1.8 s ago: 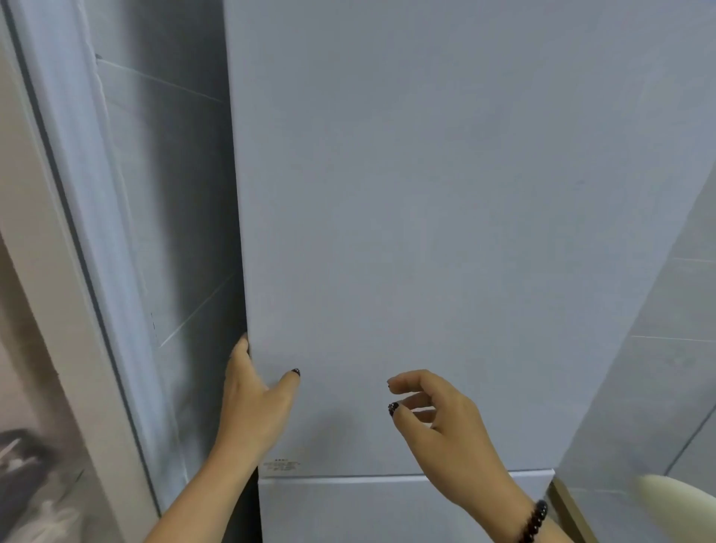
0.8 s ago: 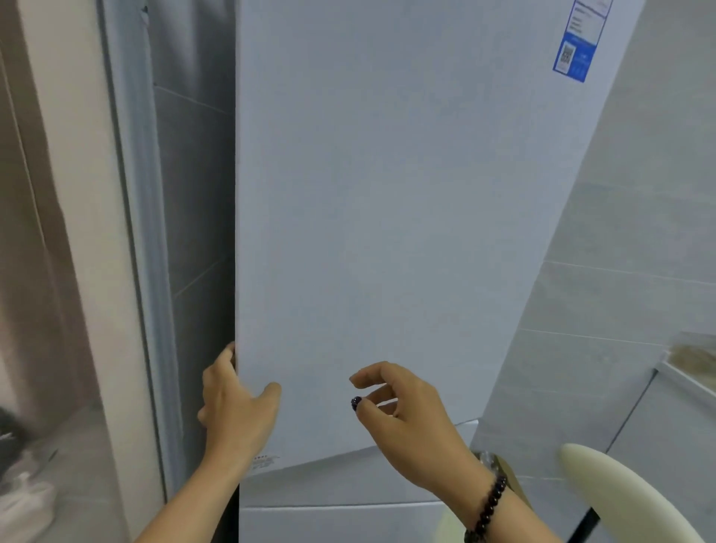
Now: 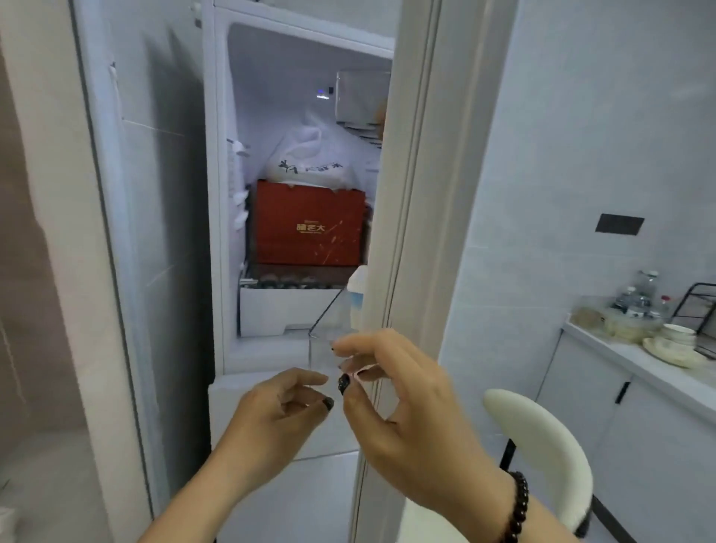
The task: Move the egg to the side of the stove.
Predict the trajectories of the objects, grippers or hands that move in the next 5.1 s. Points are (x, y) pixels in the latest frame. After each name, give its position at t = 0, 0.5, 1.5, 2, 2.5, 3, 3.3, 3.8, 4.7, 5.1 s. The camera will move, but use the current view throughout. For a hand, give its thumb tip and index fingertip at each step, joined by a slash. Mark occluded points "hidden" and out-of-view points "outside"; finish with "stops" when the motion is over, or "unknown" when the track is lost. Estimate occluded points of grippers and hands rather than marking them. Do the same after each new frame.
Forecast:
white refrigerator door: (420, 224) (545, 259) (572, 258) (565, 254) (565, 254) (565, 254) (565, 254) (565, 254) (565, 254) hidden
brown egg: hidden (551, 115) (551, 115) (551, 115) (551, 115) (541, 108) (539, 112) (556, 67) hidden hidden
brown egg: hidden (512, 120) (512, 120) (512, 120) (512, 120) (506, 110) (503, 113) (510, 57) hidden hidden
left hand: (325, 403)/(331, 388) (371, 372)/(388, 358) (480, 219)/(492, 215) (498, 83)/(508, 75) (568, 106)/(580, 97) (570, 149)/(590, 141) (560, 156)/(580, 154) (589, 77)/(606, 52) unknown
right hand: (348, 380)/(329, 345) (439, 366)/(430, 340) (531, 333)/(532, 328) (597, 93)/(592, 92) (597, 121)/(605, 114) (612, 150)/(614, 148) (618, 144)/(617, 145) (635, 89)/(650, 67) unknown

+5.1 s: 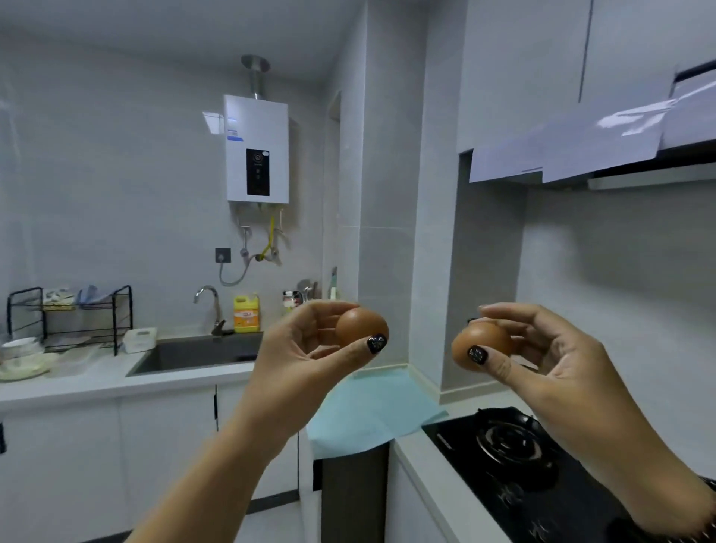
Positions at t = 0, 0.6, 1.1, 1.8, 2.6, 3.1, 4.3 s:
brown egg: (481, 346) (688, 429) outside outside outside outside outside
brown egg: (361, 330) (555, 405) (704, 499) outside outside outside outside
left hand: (382, 352)/(363, 313) (570, 435)/(557, 405) outside outside outside outside outside
right hand: (474, 364)/(474, 315) (680, 441)/(683, 412) outside outside outside outside outside

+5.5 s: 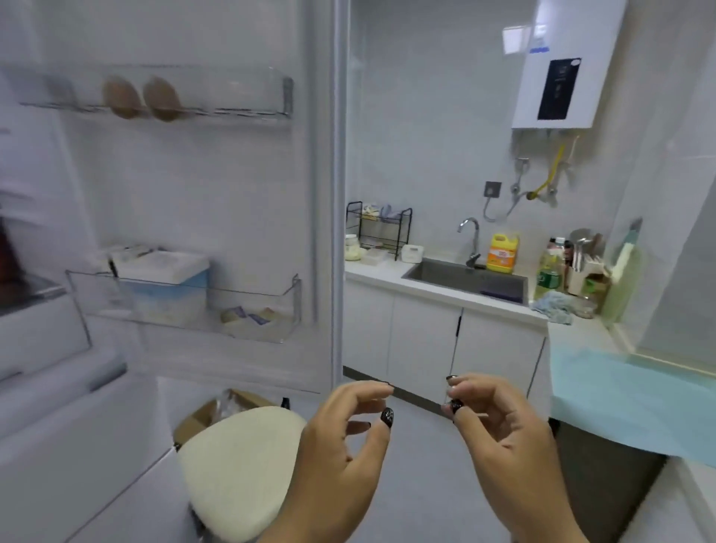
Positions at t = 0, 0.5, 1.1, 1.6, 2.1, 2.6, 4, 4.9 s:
brown egg: (162, 99) (162, 99) (162, 99) (162, 99) (159, 101) (172, 32) hidden hidden
brown egg: (122, 97) (122, 97) (122, 97) (122, 97) (120, 99) (99, 15) outside hidden
left hand: (389, 418)/(398, 393) (234, 315)/(241, 299) (85, 77)/(94, 61) (126, 74)/(139, 71) (119, 104)/(140, 104) (94, 7)/outside outside unknown
right hand: (452, 409)/(445, 404) (312, 256)/(302, 248) outside (155, 84)/(166, 83) (155, 98)/(149, 96) (169, 47)/(171, 29) unknown

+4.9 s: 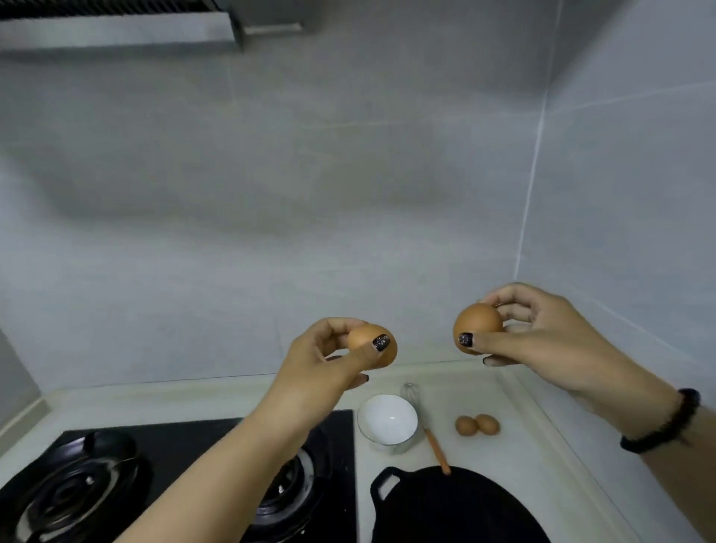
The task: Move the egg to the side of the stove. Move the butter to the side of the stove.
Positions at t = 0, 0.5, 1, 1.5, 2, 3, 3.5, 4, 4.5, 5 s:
brown egg: (478, 328) (509, 375) (495, 416) (489, 433) (485, 431) (491, 420) hidden hidden hidden hidden
brown egg: (371, 346) (469, 389) (460, 415) (459, 428) (459, 428) (464, 413) hidden hidden hidden hidden
left hand: (381, 345)/(372, 329) (485, 396)/(468, 385) (471, 427)/(460, 420) (470, 437)/(458, 431) (467, 435)/(453, 429) (381, 432)/(378, 423) outside unknown
right hand: (464, 341)/(471, 309) (495, 388)/(503, 374) (484, 428)/(488, 415) (476, 445)/(482, 434) (474, 441)/(480, 437) (401, 419)/(394, 405) outside unknown

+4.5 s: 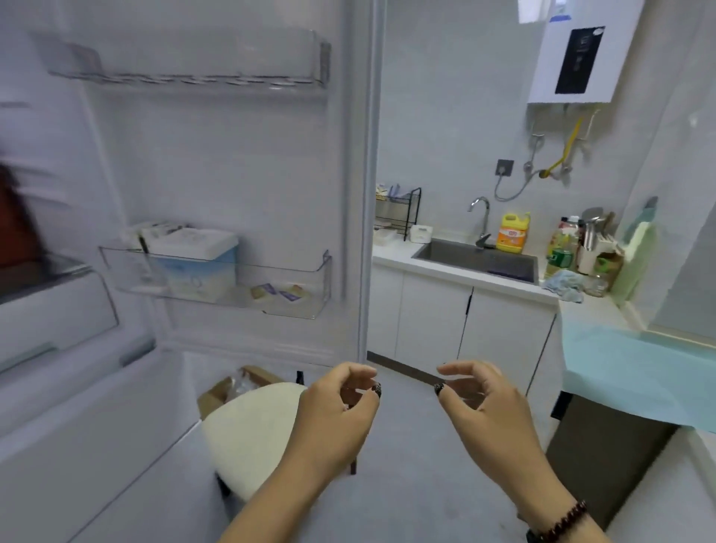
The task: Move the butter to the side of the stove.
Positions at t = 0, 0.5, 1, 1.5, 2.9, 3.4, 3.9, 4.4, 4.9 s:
white refrigerator door: (229, 162) (229, 162) (229, 162) (229, 162) (229, 162) (226, 179) (107, 183) outside outside
small butter packet: (263, 293) (263, 293) (263, 293) (262, 289) (297, 246) (204, 270) (22, 288) outside outside
small butter packet: (292, 294) (292, 294) (292, 294) (292, 294) (361, 231) (339, 240) (193, 231) outside outside
left hand: (372, 390)/(382, 375) (245, 334)/(251, 318) (237, 231)/(241, 216) (269, 290)/(289, 271) (311, 254)/(303, 245) (235, 271)/(217, 262) (68, 287)/(59, 272) outside outside
right hand: (441, 386)/(437, 370) (345, 328)/(339, 316) (295, 223)/(291, 210) (286, 265)/(293, 252) (343, 234)/(354, 218) (324, 253)/(332, 218) (183, 235)/(184, 217) outside outside

